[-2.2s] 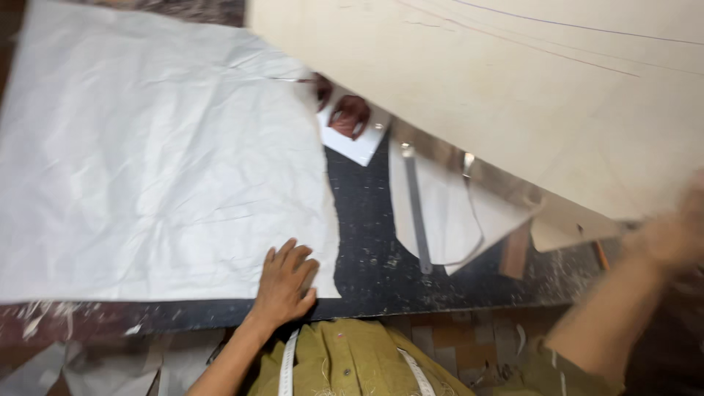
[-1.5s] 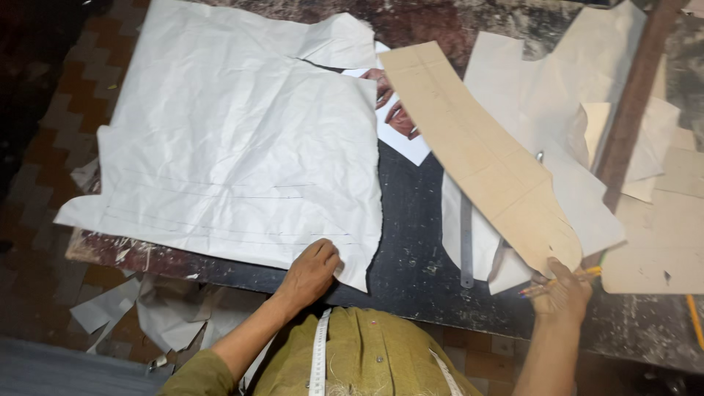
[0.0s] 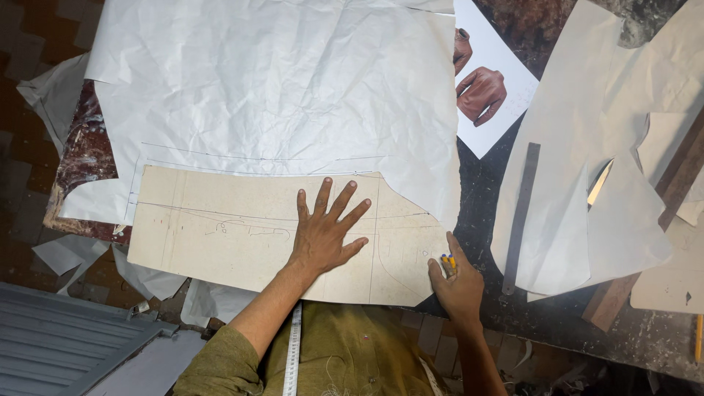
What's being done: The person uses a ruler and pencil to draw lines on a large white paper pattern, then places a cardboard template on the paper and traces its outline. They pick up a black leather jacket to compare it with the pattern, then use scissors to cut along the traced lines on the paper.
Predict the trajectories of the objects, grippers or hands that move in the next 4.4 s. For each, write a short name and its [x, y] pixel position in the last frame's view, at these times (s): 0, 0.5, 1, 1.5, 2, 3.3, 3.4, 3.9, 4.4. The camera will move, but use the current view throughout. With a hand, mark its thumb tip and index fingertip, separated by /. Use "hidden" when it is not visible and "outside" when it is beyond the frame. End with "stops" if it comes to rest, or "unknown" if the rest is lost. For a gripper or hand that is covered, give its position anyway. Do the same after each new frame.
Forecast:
left hand: [366, 242]/[369, 202] [366, 242]/[369, 203] [258, 219]/[237, 180] [253, 223]/[234, 183] [251, 226]/[233, 189] [371, 233]/[371, 194] stops
right hand: [432, 263]/[452, 235] [431, 263]/[452, 236] [429, 258]/[452, 234] [431, 260]/[454, 235] [432, 262]/[449, 250] [426, 264]/[446, 241] [426, 264]/[446, 242] [429, 263]/[446, 244] [438, 262]/[451, 247]

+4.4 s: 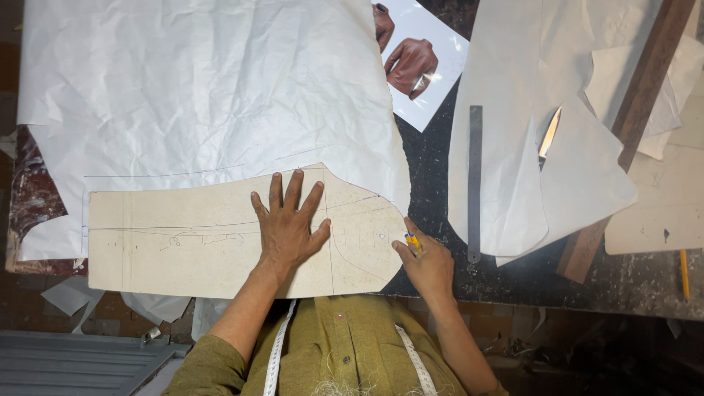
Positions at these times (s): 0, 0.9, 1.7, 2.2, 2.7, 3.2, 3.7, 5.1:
taped bundle of yellow pencils: [414, 243] [362, 150] [361, 153] [360, 150] [365, 140] [363, 152] [360, 152] [354, 147]
right hand: [397, 240]/[410, 223] [347, 163]/[341, 151] [344, 165]/[339, 156] [342, 161]/[337, 151] [347, 148]/[344, 143] [346, 156]/[335, 146] [346, 160]/[340, 150] [338, 154]/[335, 140]

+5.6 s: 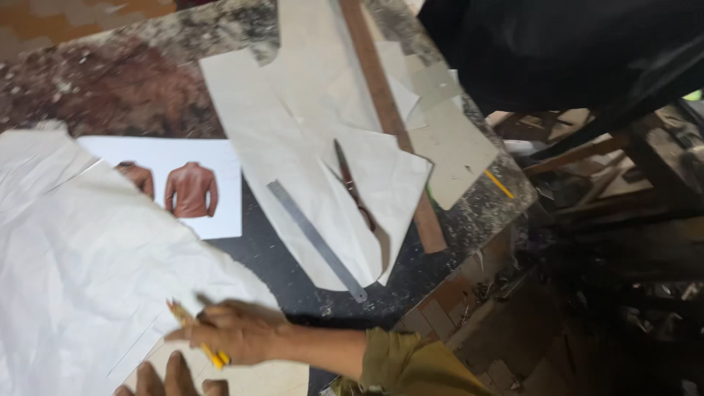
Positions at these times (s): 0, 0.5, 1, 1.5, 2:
taped bundle of yellow pencils: [198, 333] [247, 351] [234, 355] stops
right hand: [194, 352]/[155, 347] [255, 366]/[223, 363] [247, 354]/[227, 342] [253, 341]/[236, 334] [321, 177]/[335, 145]

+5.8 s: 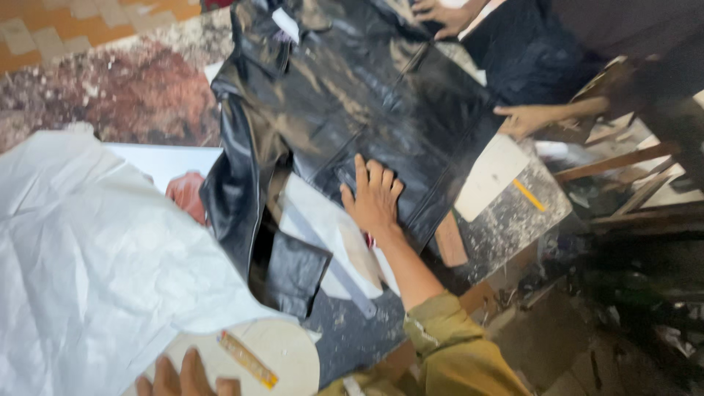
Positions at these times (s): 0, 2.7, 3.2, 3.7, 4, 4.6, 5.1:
taped bundle of yellow pencils: [248, 359] [248, 359] [248, 359] [248, 359] [248, 359] [232, 357] [259, 349]
right hand: [343, 187]/[359, 154] [342, 192]/[338, 168] [341, 192]/[340, 165] [338, 194]/[339, 163] [338, 184]/[353, 160] [238, 381]/[233, 350] [272, 349]/[240, 349]

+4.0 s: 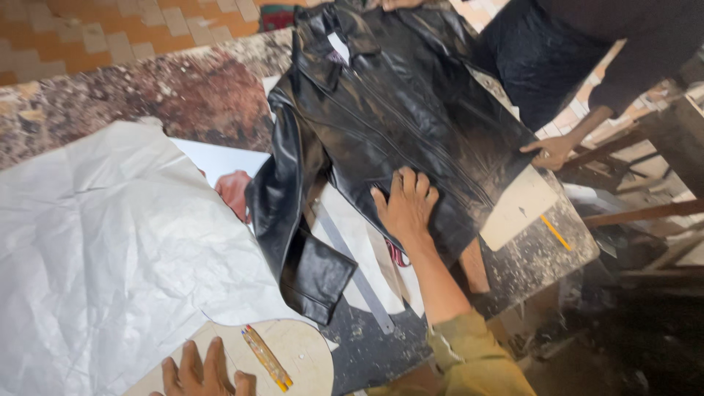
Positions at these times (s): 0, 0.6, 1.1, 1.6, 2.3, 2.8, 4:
taped bundle of yellow pencils: [266, 358] [248, 355] [271, 356] [284, 368] [278, 319] [209, 319] [192, 310]
left hand: [239, 368]/[216, 339] [235, 368]/[210, 336] [234, 368]/[208, 336] [231, 369]/[204, 334] [234, 370]/[210, 332] [239, 366]/[212, 327] [229, 370]/[199, 334]
right hand: [373, 197]/[390, 176] [258, 374]/[257, 343] [293, 348]/[264, 343] [278, 368]/[272, 347] [269, 317]/[266, 301] [210, 319]/[206, 303] [189, 300]/[200, 304]

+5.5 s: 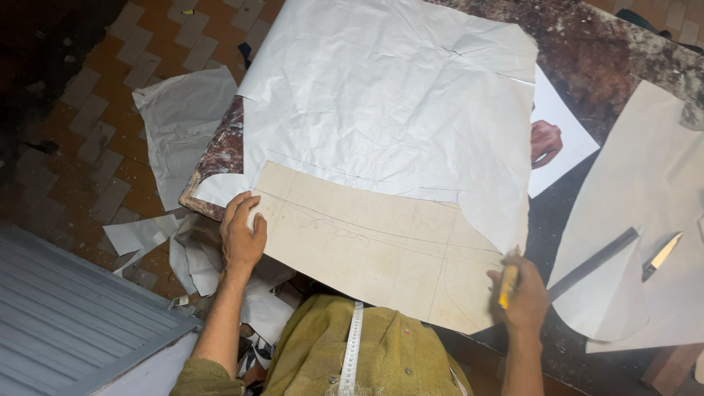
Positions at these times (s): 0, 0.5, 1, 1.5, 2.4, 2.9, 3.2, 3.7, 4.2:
beige cardboard sleeve template: [374, 244] [654, 211] outside outside outside stops
taped bundle of yellow pencils: [509, 280] [664, 355] outside outside outside stops
red-handled scissors: [653, 264] [653, 264] [653, 264] [653, 264] [639, 283] [565, 337] [520, 334] [509, 318] [506, 316]
left hand: [262, 212]/[259, 195] [284, 225]/[279, 202] [382, 265]/[403, 254] [392, 264]/[402, 257] [435, 285]/[462, 264] [454, 289]/[475, 268] [455, 293]/[477, 275] stops
right hand: [493, 275]/[511, 264] outside outside outside [622, 280]/[627, 287] [568, 367]/[565, 378] [520, 356]/[532, 376] [502, 339]/[515, 354] [500, 340]/[516, 356]

